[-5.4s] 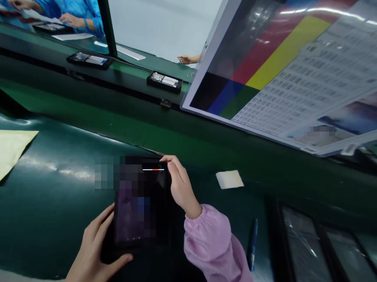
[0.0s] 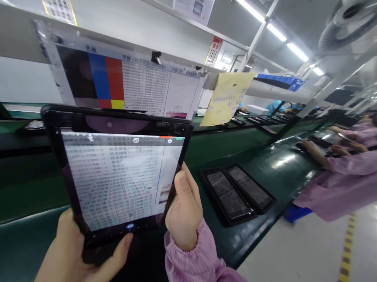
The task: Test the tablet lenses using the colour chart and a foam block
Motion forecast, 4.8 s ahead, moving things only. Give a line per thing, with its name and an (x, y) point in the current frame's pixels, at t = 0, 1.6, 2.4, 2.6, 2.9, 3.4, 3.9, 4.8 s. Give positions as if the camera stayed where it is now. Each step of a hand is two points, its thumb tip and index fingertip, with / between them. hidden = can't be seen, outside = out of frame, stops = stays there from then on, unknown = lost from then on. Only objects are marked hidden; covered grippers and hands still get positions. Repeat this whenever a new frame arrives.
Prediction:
black tablet: (118, 179) (107, 278) (113, 251) (111, 255) (112, 253) (112, 250) stops
white foam block: hidden (164, 178) (148, 188) (145, 192) (145, 195) stops
right hand: (181, 166)/(161, 162) (171, 186)/(163, 171) (150, 185)/(152, 174) (144, 192)/(145, 182) (142, 198)/(144, 187) (141, 201)/(145, 192) stops

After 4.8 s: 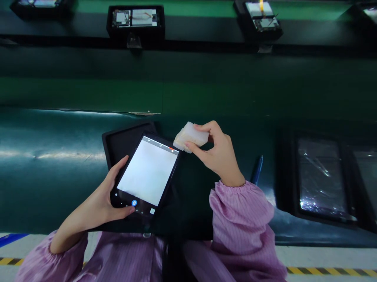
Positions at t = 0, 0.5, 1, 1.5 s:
black tablet: (145, 175) (146, 177) (143, 179) (138, 169)
white foam block: (190, 137) (191, 136) (212, 123) (207, 124)
left hand: (135, 201)/(126, 156) (128, 193)/(123, 155) (116, 179)/(118, 162) (115, 201)/(101, 172)
right hand: (187, 142)/(195, 133) (188, 138)/(195, 126) (212, 123)/(222, 110) (207, 126)/(217, 112)

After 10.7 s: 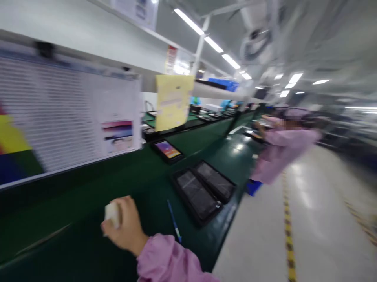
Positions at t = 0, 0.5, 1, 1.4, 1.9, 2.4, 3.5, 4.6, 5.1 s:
black tablet: hidden outside outside outside outside outside (38, 216) (18, 229) (20, 228)
white foam block: (112, 214) (131, 198) (125, 209) (121, 212) (121, 212) (121, 212) hidden hidden hidden
right hand: (102, 228)/(111, 208) (122, 206)/(128, 189) (91, 222)/(91, 211) (68, 237)/(74, 222) (68, 213)/(70, 222) (63, 268)/(57, 257) (101, 207)/(91, 189) (16, 266)/(14, 212) (13, 271)/(2, 225)

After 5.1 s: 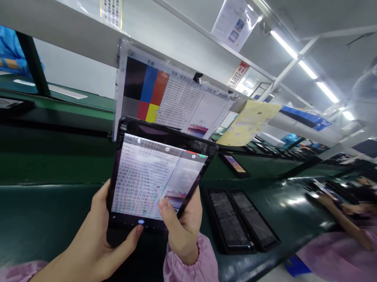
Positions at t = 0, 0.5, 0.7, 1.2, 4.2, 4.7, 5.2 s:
black tablet: (160, 176) (160, 176) (160, 176) (160, 174) hidden (107, 240) (109, 236)
white foam block: hidden hidden hidden hidden (169, 193) (163, 188) (154, 183)
right hand: (163, 197)/(179, 173) (165, 195)/(178, 173) (164, 196)/(173, 173) (164, 197)/(175, 174) (163, 200)/(175, 185) (160, 193)/(166, 187) (151, 190)/(156, 186)

